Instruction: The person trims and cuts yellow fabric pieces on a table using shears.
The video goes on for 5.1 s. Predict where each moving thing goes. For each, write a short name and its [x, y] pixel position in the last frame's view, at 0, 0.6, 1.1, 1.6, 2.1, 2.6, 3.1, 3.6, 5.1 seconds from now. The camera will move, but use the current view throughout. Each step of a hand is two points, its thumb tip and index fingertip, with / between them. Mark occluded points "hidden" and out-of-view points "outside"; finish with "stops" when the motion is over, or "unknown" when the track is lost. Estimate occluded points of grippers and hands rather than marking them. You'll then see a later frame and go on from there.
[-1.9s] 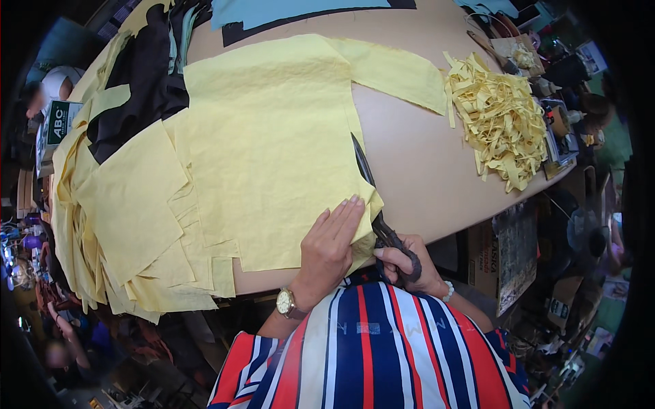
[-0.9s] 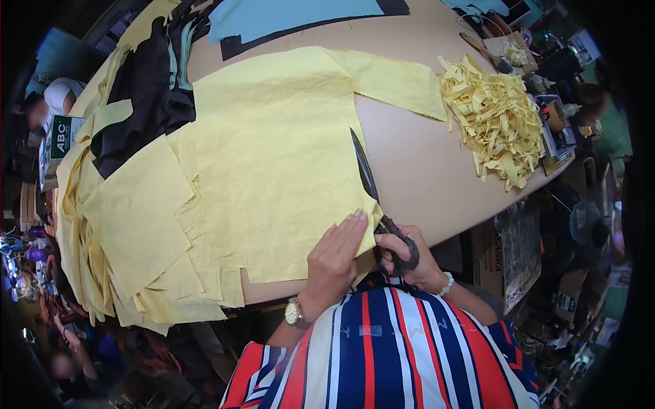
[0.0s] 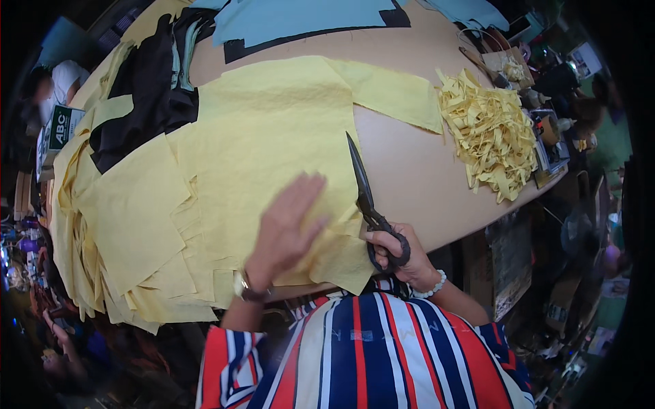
large black shears: [369, 210] [373, 222] [396, 235] [410, 257] [407, 253] [407, 254] [409, 261] [396, 235] [395, 229]
yellow fabric piece with long strap: [289, 169] [286, 191] [285, 194] [289, 204] [311, 205] [313, 207] [309, 191] [287, 188] [287, 200]
left hand: [326, 218]/[319, 179] [318, 256]/[293, 222] [363, 215]/[340, 180] [359, 223]/[359, 198] [333, 88]/[327, 73] [347, 104]/[329, 103] [331, 58]/[325, 47] [361, 217]/[351, 182] [352, 214]/[359, 197]
right hand: [369, 233]/[374, 244] [389, 253]/[398, 261] [408, 268]/[414, 275] [414, 279]/[422, 284] [409, 273]/[420, 279] [408, 273]/[415, 281] [407, 279]/[416, 286] [426, 271]/[426, 283] [401, 261]/[410, 268]

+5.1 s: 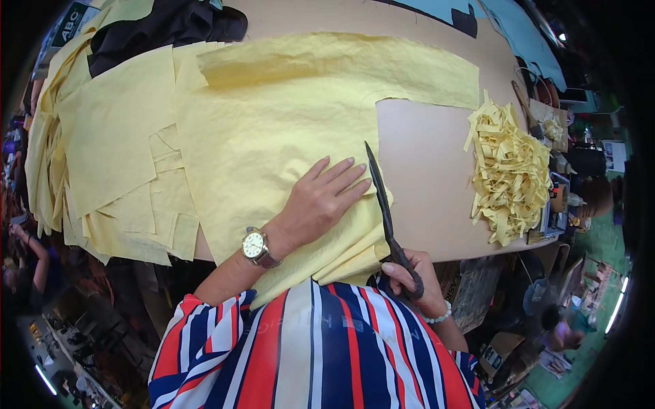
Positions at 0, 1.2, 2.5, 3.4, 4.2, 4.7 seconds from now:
large black shears: [389, 229] [390, 229] [387, 223] [382, 210] [376, 201] [372, 203]
yellow fabric piece with long strap: [287, 158] [286, 160] [285, 162] [302, 172] [311, 176] [317, 179]
left hand: [350, 197]/[364, 183] [353, 203]/[366, 189] [351, 209]/[366, 195] [339, 144]/[337, 92] [344, 151]/[324, 91] [332, 137]/[323, 96]
right hand: [384, 265]/[388, 274] [385, 265]/[386, 270] [378, 257]/[382, 262] [375, 246]/[377, 255] [368, 231]/[372, 249] [362, 235]/[368, 253]

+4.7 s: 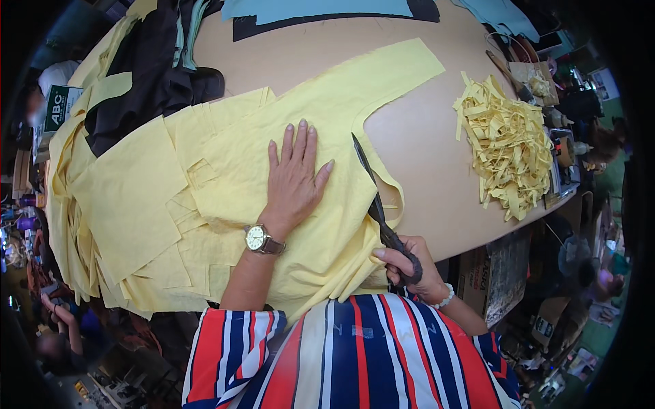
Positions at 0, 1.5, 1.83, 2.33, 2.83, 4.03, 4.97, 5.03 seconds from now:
large black shears: [380, 217] [377, 209] [374, 213] [369, 220] [365, 213] [359, 201] [355, 201] [353, 201]
yellow fabric piece with long strap: [325, 207] hidden [333, 211] [337, 215] [317, 198] [318, 200] [322, 208] [321, 209]
right hand: [377, 249]/[387, 264] [382, 233]/[387, 250] [375, 240]/[378, 253] [367, 247]/[371, 258] [363, 247]/[368, 255] [357, 229]/[366, 241] [350, 225]/[358, 239] [348, 226]/[355, 240]

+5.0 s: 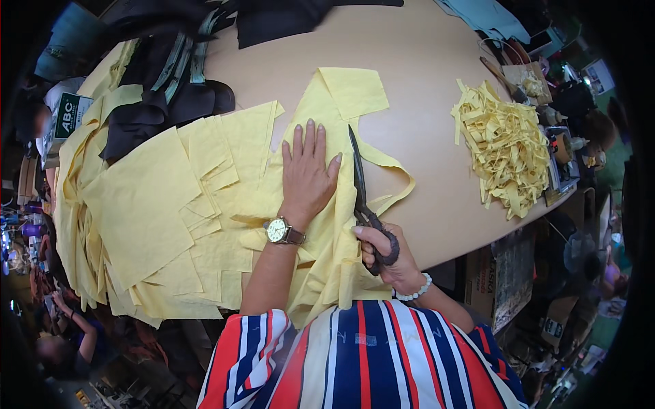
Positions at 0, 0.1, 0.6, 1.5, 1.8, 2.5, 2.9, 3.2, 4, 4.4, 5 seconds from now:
large black shears: [361, 204] [360, 205] [358, 204] [382, 219] [393, 238] [394, 230] [393, 225] [393, 226] [392, 236] [390, 241] [393, 244]
yellow fabric piece with long strap: [330, 215] [329, 215] [311, 201] [333, 224] [345, 231] [347, 235] [349, 237] [350, 239] [351, 243] [346, 240] [341, 236]
left hand: [336, 157]/[320, 126] [335, 158]/[319, 128] [327, 84]/[337, 74] [332, 168]/[308, 137] [348, 191]/[316, 153] unknown
right hand: [358, 228]/[365, 241] [356, 229]/[363, 242] [356, 231]/[366, 244] [396, 248]/[403, 256] [406, 272]/[408, 280] [414, 253]/[417, 268] [409, 245]/[412, 260] [410, 243]/[412, 258] [393, 255]/[384, 261] [386, 262]/[375, 264] [385, 262]/[374, 263]

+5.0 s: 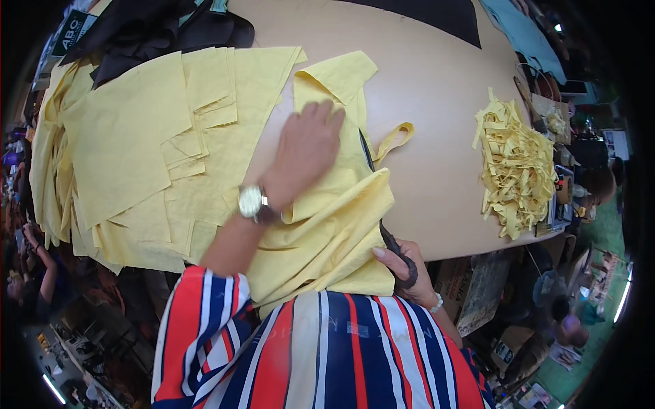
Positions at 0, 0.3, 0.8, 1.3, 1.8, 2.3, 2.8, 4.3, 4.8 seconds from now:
large black shears: [386, 231] [378, 227] [380, 195] [383, 206] [385, 215] [388, 198] [388, 192] [388, 195] [387, 189]
yellow fabric piece with long strap: [330, 210] [308, 193] [314, 179] [323, 182] [330, 182] [348, 181] [354, 184] [347, 177] [348, 179]
left hand: [334, 132]/[336, 105] [307, 39]/[300, 19] [314, 92]/[295, 58] [341, 115]/[337, 69] [343, 112]/[341, 68] [370, 130]/[343, 52] [377, 146]/[353, 67] [357, 137]/[324, 52] [347, 145]/[325, 57]
right hand: [374, 249]/[361, 247] [373, 247]/[358, 245] [384, 242]/[382, 252] [380, 257]/[382, 260] [386, 263]/[388, 266] [392, 266]/[387, 261] [383, 259]/[382, 252] [379, 261]/[378, 251] [375, 255]/[376, 245]

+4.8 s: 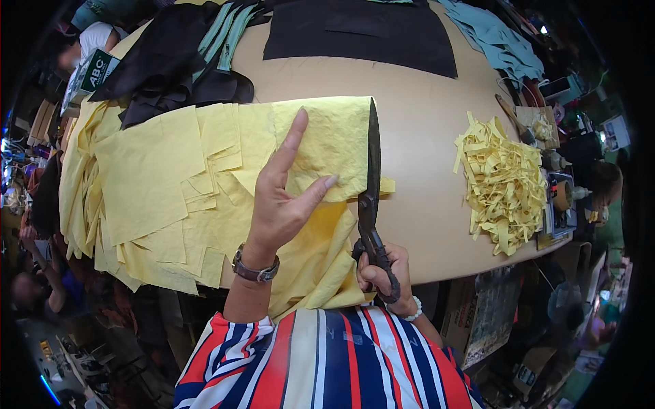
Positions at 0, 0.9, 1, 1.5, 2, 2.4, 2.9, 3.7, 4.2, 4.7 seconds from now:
large black shears: [367, 215] [366, 226] [368, 222] [366, 211] [363, 213] [359, 217] [367, 216] [369, 216] [375, 203] [395, 172]
yellow fabric piece with long strap: [325, 204] [319, 196] [321, 198] [325, 201] [322, 203] [313, 203] [324, 207] [328, 206] [333, 215] [310, 208]
left hand: [326, 179]/[301, 112] [324, 159]/[305, 98] [324, 163]/[306, 99] [323, 179]/[304, 111] [318, 177]/[299, 110] [303, 156]/[290, 110] [321, 174]/[303, 109] [319, 182]/[303, 115] [322, 200]/[310, 134] [286, 189]/[276, 130]
right hand: [356, 271]/[361, 265] [357, 283]/[363, 276] [362, 285]/[363, 275] [362, 276]/[359, 261] [346, 268]/[359, 265] [344, 269]/[359, 273] [363, 279]/[360, 263] [347, 263]/[360, 263] [353, 252]/[358, 243] [378, 211]/[392, 219]

